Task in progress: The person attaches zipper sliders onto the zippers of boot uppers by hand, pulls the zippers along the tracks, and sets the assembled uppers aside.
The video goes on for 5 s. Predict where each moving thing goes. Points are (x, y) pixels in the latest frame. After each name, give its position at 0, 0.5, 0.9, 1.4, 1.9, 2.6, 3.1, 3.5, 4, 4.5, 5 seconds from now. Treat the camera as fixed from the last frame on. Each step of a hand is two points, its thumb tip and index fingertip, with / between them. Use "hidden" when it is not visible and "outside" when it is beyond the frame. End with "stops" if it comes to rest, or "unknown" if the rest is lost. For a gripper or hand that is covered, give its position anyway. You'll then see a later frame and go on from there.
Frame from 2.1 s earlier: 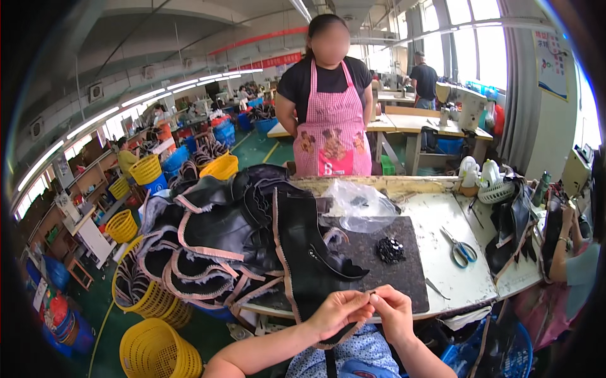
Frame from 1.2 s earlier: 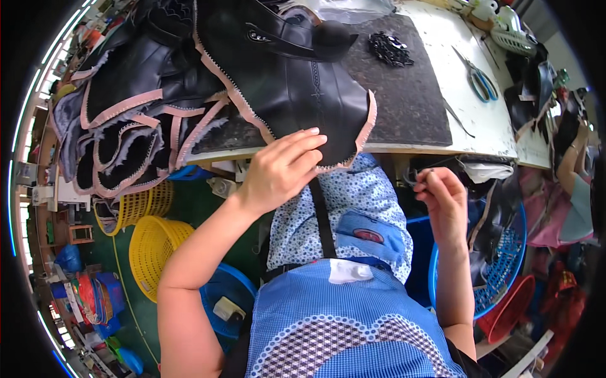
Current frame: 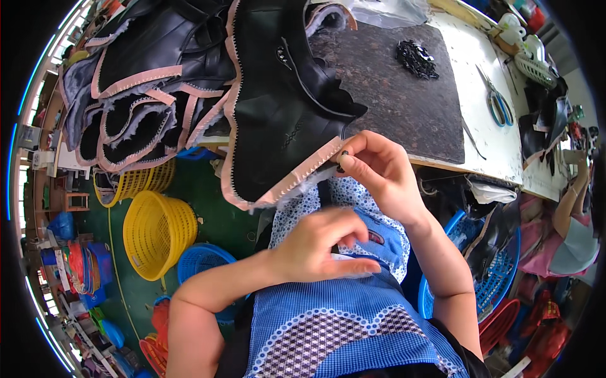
black fur-lined boot upper: (282, 104) (296, 93) (318, 86) (339, 94) (328, 91) hidden (337, 101) (374, 98) (372, 94) (354, 100) (360, 96)
small black zipper slider: (344, 154) (376, 178) (385, 190) (425, 180) (414, 164) hidden hidden hidden hidden hidden (396, 126)
left hand: (373, 262)/(361, 245) (348, 173)/(357, 163) (373, 152)/(392, 147) (415, 164)/(417, 154) (407, 172)/(413, 157) unknown
right hand: (344, 162)/(347, 162) (382, 179)/(382, 177) (389, 192)/(399, 185) (426, 183)/(435, 176) (422, 168)/(428, 158) outside (386, 140)/(391, 115) (439, 143)/(451, 146) (409, 168)/(402, 165) (418, 121)/(407, 121) (421, 126)/(412, 119)

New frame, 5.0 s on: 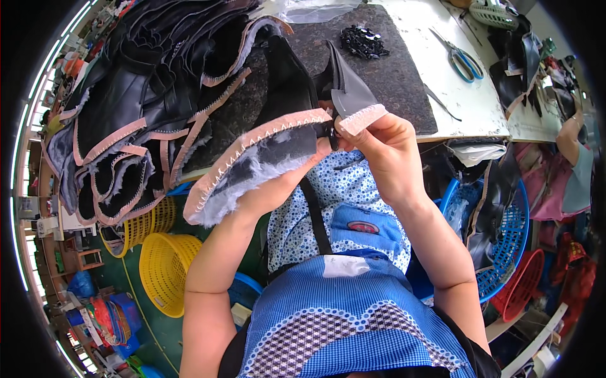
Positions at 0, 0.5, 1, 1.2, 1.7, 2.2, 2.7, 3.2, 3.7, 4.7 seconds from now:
black fur-lined boot upper: (289, 113) (296, 100) (296, 102) (297, 98) (273, 110) (259, 118) (273, 142) (265, 128) (239, 85) (244, 120)
small black zipper slider: (332, 129) hidden hidden hidden (324, 115) (309, 133) (331, 128) (317, 58) outside (304, 33)
left hand: (326, 150)/(324, 128) (327, 140)/(329, 121) (334, 133)/(339, 124) (332, 131)/(335, 125) (316, 154)/(313, 165) (302, 163)/(305, 166) (320, 190)/(323, 184) (338, 135)/(335, 64) (276, 139)/(284, 105) (269, 182)/(262, 147)
right hand: (350, 125)/(339, 120) (355, 123)/(343, 119) (355, 124)/(343, 122) (356, 125)/(350, 116) (340, 128)/(342, 117) (318, 145)/(324, 137) (343, 146)/(350, 135) (358, 94)/(357, 81) (287, 41)/outside (314, 55)/(305, 26)

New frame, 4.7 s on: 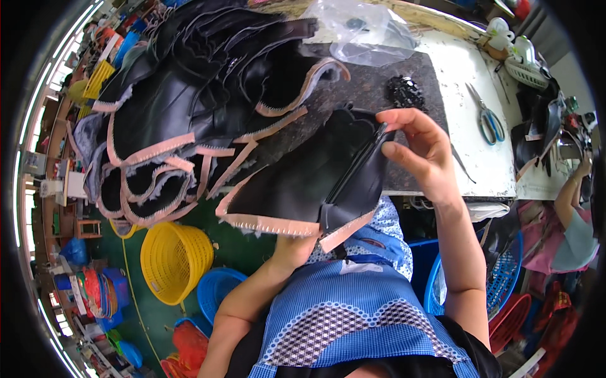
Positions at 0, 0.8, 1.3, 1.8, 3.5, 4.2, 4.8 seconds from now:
black fur-lined boot upper: (317, 180) (338, 151) (311, 152) (299, 171) (300, 177) (294, 175) (286, 165)
small black zipper slider: (383, 128) (393, 101) (353, 154) (320, 198) (323, 211) (320, 205) (317, 209)
left hand: (324, 226)/(320, 196) (314, 211)/(338, 202) (338, 196)/(335, 173) (309, 221)/(311, 218) (318, 237)/(316, 230) (314, 228)/(309, 227) (310, 226)/(303, 221)
right hand: (388, 151)/(385, 121) (397, 115)/(408, 107) (368, 196)/(376, 186) (329, 199)/(339, 198) (329, 218)/(339, 213) (326, 210)/(336, 208) (322, 215)/(326, 217)

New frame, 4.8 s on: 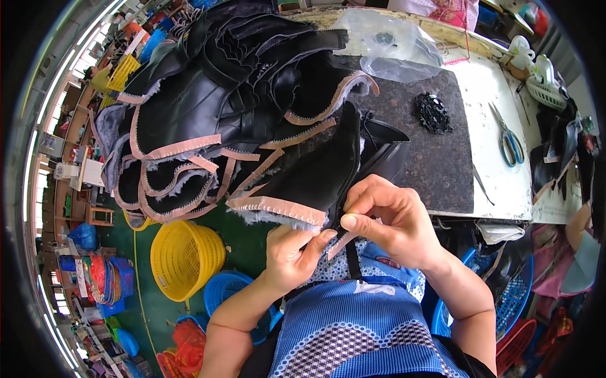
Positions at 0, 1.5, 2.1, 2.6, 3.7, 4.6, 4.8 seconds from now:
black fur-lined boot upper: (317, 170) (334, 193) (342, 202) (377, 175) (484, 86) stops
small black zipper slider: (344, 215) hidden (412, 146) (421, 100) hidden hidden hidden
blue-handled scissors: (508, 140) (508, 140) (508, 140) (508, 140) (515, 256) hidden hidden
thin dark strip: (482, 185) (482, 185) (482, 185) (482, 185) (493, 179) hidden hidden
left hand: (334, 233)/(327, 228) (347, 249)/(351, 236) (350, 245)/(350, 211) (338, 199)/(351, 173) (516, 167)/(516, 159) (332, 149)/(337, 139) (206, 90)/(200, 58)
right hand: (349, 222)/(352, 224) (401, 164)/(411, 161) (398, 187)/(418, 150) (507, 152)/(518, 138) (528, 261)/(528, 252) (476, 184)/(474, 175) (454, 137)/(454, 128)

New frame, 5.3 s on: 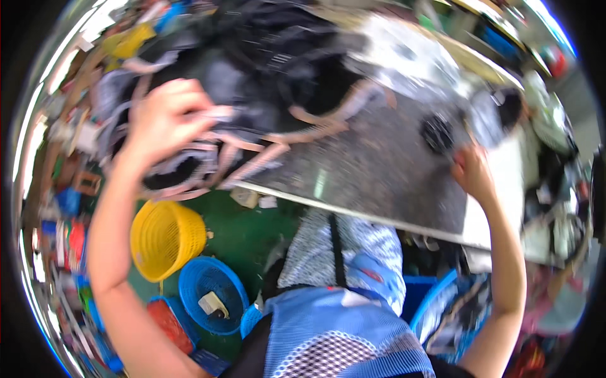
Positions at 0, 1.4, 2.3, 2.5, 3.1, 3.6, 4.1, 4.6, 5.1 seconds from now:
black fur-lined boot upper: (218, 85) (309, 147) (348, 152) (354, 154) (340, 174) (367, 165) (364, 178) (191, 96) (342, 143)
small black zipper slider: hidden hidden (449, 213) (446, 212) (438, 244) (438, 238) hidden hidden hidden
left hand: (200, 120)/(199, 110) (370, 228)/(384, 238) (426, 204)/(429, 194) (432, 213)/(434, 201) (427, 263)/(445, 232) (439, 231)/(447, 210) (426, 252)/(436, 221) outside (349, 184)/(352, 176)
right hand: (459, 162)/(462, 158) (394, 209)/(388, 206) (462, 212)/(454, 206) (458, 213)/(452, 210) (448, 247)/(450, 247) (442, 242)/(452, 240) (440, 237)/(446, 239) (479, 238)/(511, 167) (486, 193)/(487, 175)

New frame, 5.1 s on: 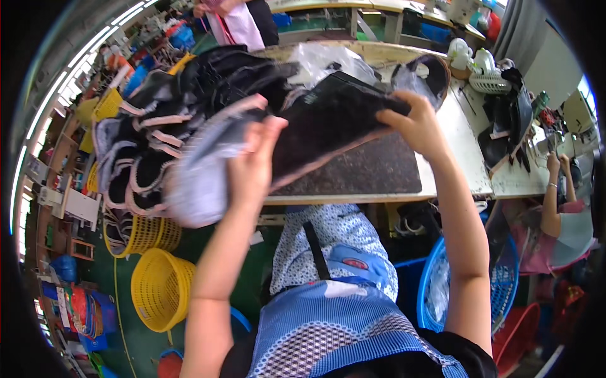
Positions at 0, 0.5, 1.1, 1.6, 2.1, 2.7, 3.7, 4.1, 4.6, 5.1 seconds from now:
black fur-lined boot upper: (289, 137) (305, 171) (322, 160) (308, 150) (309, 155) (312, 156) (267, 158) (270, 164) (276, 166) (279, 171)
small black zipper slider: hidden hidden hidden (326, 163) hidden hidden (292, 164) (289, 178) (295, 174) (294, 189)
left hand: (271, 122)/(278, 126) (327, 157)/(329, 157) (348, 156)/(350, 158) (338, 175)/(340, 167) (340, 178)/(334, 151) (335, 169)/(342, 169) (292, 177)/(295, 180) (285, 190)/(289, 189) (291, 196)/(292, 195) (289, 200)/(291, 198)
right hand: (384, 119)/(382, 109) (350, 200)/(344, 182) (355, 183)/(350, 185) (352, 153)/(349, 158) (344, 152)/(339, 156) (348, 162)/(345, 162) (303, 169)/(305, 161) (296, 180)/(300, 175) (303, 176)/(306, 173) (300, 188)/(303, 186)

